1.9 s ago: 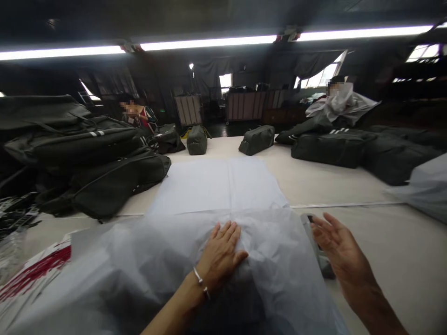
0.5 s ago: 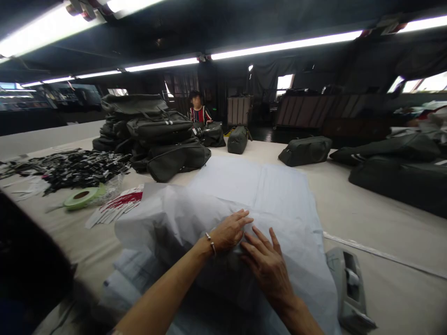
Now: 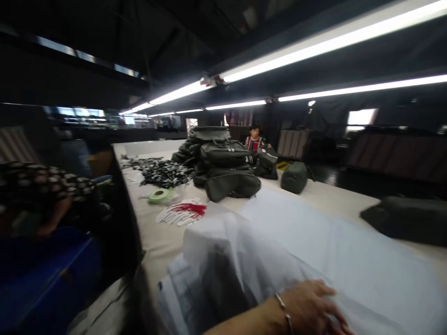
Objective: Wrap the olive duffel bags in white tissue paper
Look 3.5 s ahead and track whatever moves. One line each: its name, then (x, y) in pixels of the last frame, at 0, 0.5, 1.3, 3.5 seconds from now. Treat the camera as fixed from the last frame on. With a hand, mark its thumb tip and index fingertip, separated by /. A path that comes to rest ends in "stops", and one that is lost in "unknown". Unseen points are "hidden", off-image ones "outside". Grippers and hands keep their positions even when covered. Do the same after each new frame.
white tissue paper wrapping a duffel bag: (266, 293) (255, 282) (266, 277) (282, 288)

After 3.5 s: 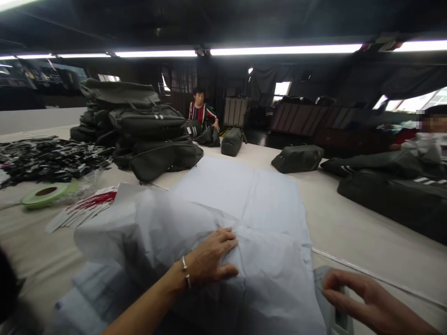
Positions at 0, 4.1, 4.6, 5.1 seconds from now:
white tissue paper wrapping a duffel bag: (196, 251) (138, 224) (138, 221) (156, 226)
left hand: (239, 276)/(241, 245) (99, 247)/(93, 259) (98, 236)/(97, 248) unknown
right hand: (325, 296)/(329, 307) (155, 191)/(160, 195) (154, 196)/(157, 199) (155, 200)/(157, 200)

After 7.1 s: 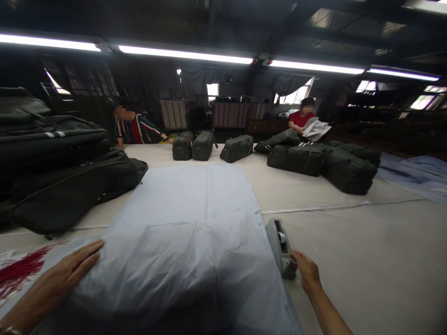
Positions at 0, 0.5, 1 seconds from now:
white tissue paper wrapping a duffel bag: hidden (164, 289) (124, 292)
right hand: (293, 251)/(291, 254) (287, 265)/(288, 275) (186, 228)/(198, 227)

